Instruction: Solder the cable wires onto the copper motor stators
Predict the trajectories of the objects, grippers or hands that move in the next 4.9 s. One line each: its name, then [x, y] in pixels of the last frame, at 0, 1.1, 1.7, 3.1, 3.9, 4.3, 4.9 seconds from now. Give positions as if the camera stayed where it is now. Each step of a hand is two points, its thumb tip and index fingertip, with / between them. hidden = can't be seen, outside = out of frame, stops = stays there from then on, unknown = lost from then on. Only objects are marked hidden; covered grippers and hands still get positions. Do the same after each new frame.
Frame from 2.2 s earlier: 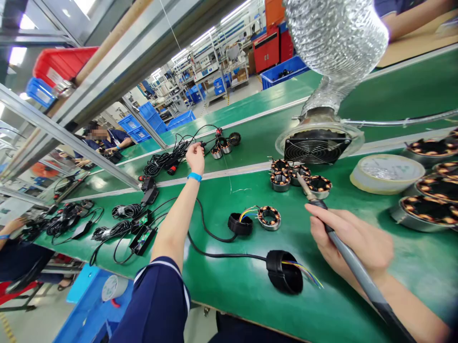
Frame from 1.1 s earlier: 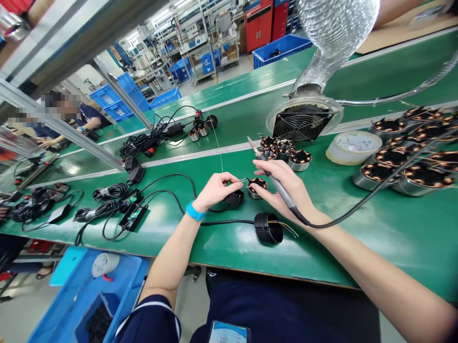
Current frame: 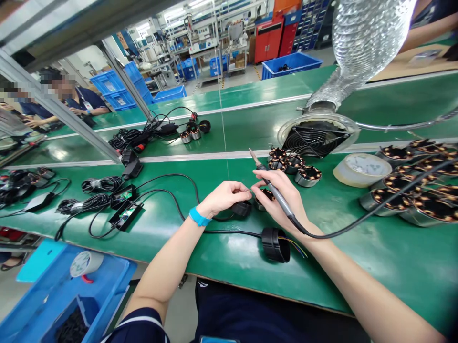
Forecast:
gray soldering iron: [278, 195] [283, 205] [297, 203] [333, 222] [327, 225] [334, 220] [298, 204]
right hand: [258, 189]/[253, 174] [262, 197]/[258, 183] [271, 189]/[271, 177] [299, 198]/[281, 204] [293, 200]/[277, 207] [301, 196]/[282, 199] [274, 191]/[268, 178]

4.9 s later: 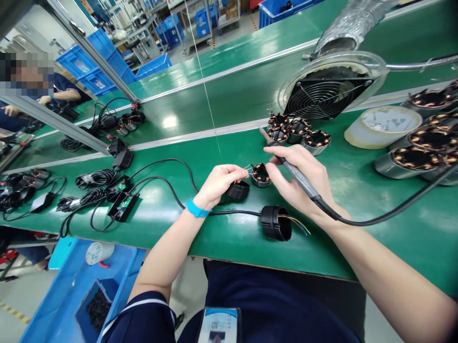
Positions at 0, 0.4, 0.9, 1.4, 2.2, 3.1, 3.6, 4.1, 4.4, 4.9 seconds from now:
gray soldering iron: [299, 177] [281, 173] [285, 176] [305, 178] [304, 179] [295, 174] [278, 172] [289, 179] [292, 178] [297, 181]
copper-wound motor stator: [261, 175] [263, 174] [268, 175] [276, 177] [274, 177] [272, 173] [273, 176] [273, 179] [274, 179] [270, 179]
left hand: [251, 172]/[248, 179] [250, 172]/[247, 179] [249, 172]/[241, 179] [248, 151]/[254, 145] [271, 174]/[252, 177] [273, 175]/[242, 172] unknown
right hand: [271, 165]/[263, 151] [258, 183]/[255, 150] [263, 185]/[259, 159] [270, 184]/[279, 153] [274, 183]/[280, 153] [267, 184]/[277, 147] [266, 175]/[262, 151] [269, 177]/[259, 160] [270, 174]/[263, 159] [279, 171]/[272, 154]

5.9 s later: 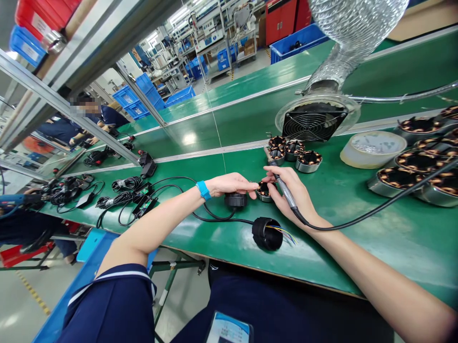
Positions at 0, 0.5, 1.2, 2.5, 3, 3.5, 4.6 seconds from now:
gray soldering iron: [285, 190] [285, 188] [284, 189] [277, 197] [301, 182] [315, 174] [286, 195]
copper-wound motor stator: [265, 191] [265, 190] [265, 191] hidden [246, 161] [234, 150] [234, 150]
copper-wound motor stator: [308, 161] [308, 161] [308, 161] [308, 161] [308, 161] [306, 160] [258, 179]
small black motor cap with cable and wires: [235, 199] [237, 200] [235, 198] [244, 202] [231, 168] [227, 166] [227, 166]
black motor cap with cable and wires: [268, 233] [268, 233] [268, 233] [268, 233] [268, 233] [275, 243] [251, 207]
left hand: [264, 188]/[254, 199] [264, 190]/[253, 197] [248, 184]/[242, 191] [262, 191]/[259, 193] [239, 158]/[238, 160] [292, 235]/[282, 239] [256, 190]/[251, 183]
right hand: [271, 183]/[264, 168] [272, 183]/[264, 169] [271, 183]/[264, 168] [265, 186]/[255, 177] [290, 171]/[285, 156] [311, 163]/[309, 147] [263, 186]/[259, 172]

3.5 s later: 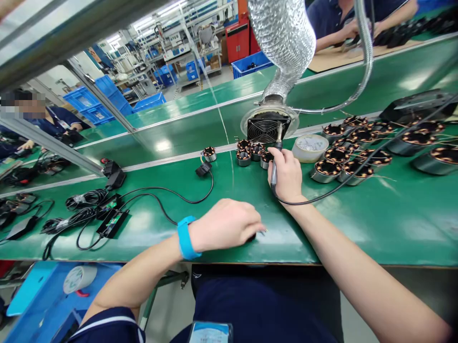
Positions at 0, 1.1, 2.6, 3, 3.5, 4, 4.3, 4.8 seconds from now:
gray soldering iron: [275, 171] [254, 190] [258, 188] [258, 191] [254, 189] [254, 188] [245, 188] [270, 184]
copper-wound motor stator: [267, 160] [228, 179] [228, 178] [229, 179] [228, 177] [229, 180] [233, 181] [233, 187]
black motor cap with cable and wires: [250, 235] [227, 207] [229, 209] [228, 205] [232, 209] [220, 197] [213, 195] [219, 200]
left hand: [262, 224]/[255, 230] [230, 190]/[225, 184] [232, 189]/[233, 192] [230, 184]/[229, 188] [235, 191]/[234, 195] [221, 182]/[221, 188] [215, 179]/[215, 184] [221, 183]/[221, 189]
right hand: [271, 162]/[268, 149] [235, 185]/[231, 172] [231, 185]/[237, 172] [232, 186]/[237, 173] [233, 183]/[233, 172] [235, 182]/[234, 170] [231, 187]/[230, 170] [244, 177]/[241, 167]

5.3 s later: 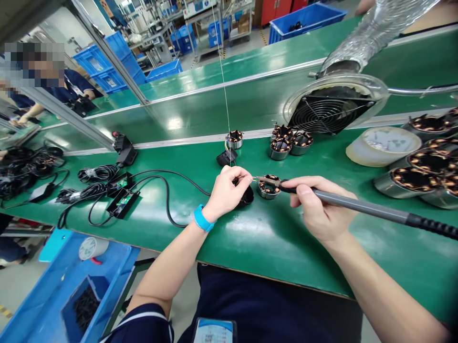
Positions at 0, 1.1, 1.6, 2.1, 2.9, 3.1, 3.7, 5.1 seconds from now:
gray soldering iron: [336, 199] [347, 198] [337, 208] [350, 204] [340, 199] [324, 198] [287, 198] [358, 211]
left hand: [252, 177]/[251, 184] [252, 177]/[251, 184] [251, 177]/[251, 184] [251, 177]/[250, 184] [252, 176]/[250, 183] [252, 177]/[251, 184] [258, 183]/[257, 189] [260, 184]/[255, 189]
right hand: [298, 184]/[284, 186] [303, 181]/[287, 183] [294, 189]/[279, 192] [306, 184]/[289, 184] [299, 180]/[284, 179] [288, 176]/[277, 170] [268, 184]/[258, 169] [309, 187]/[289, 192]

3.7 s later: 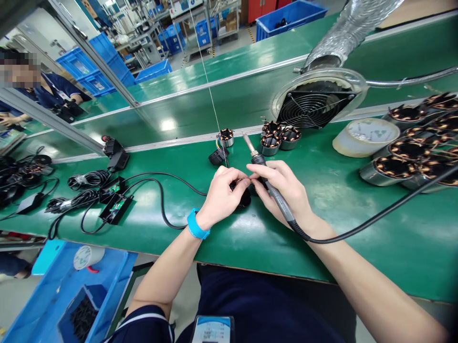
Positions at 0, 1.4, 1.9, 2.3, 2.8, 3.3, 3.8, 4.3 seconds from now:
gray soldering iron: [276, 193] [341, 201] [338, 194] [337, 191] [349, 191] [337, 199] [348, 201] [349, 200]
right hand: [258, 180]/[247, 166] [296, 181]/[278, 187] [297, 175]/[278, 182] [298, 172]/[279, 182] [308, 169]/[286, 180] [293, 179]/[277, 185] [303, 178]/[283, 182] [303, 177]/[283, 182]

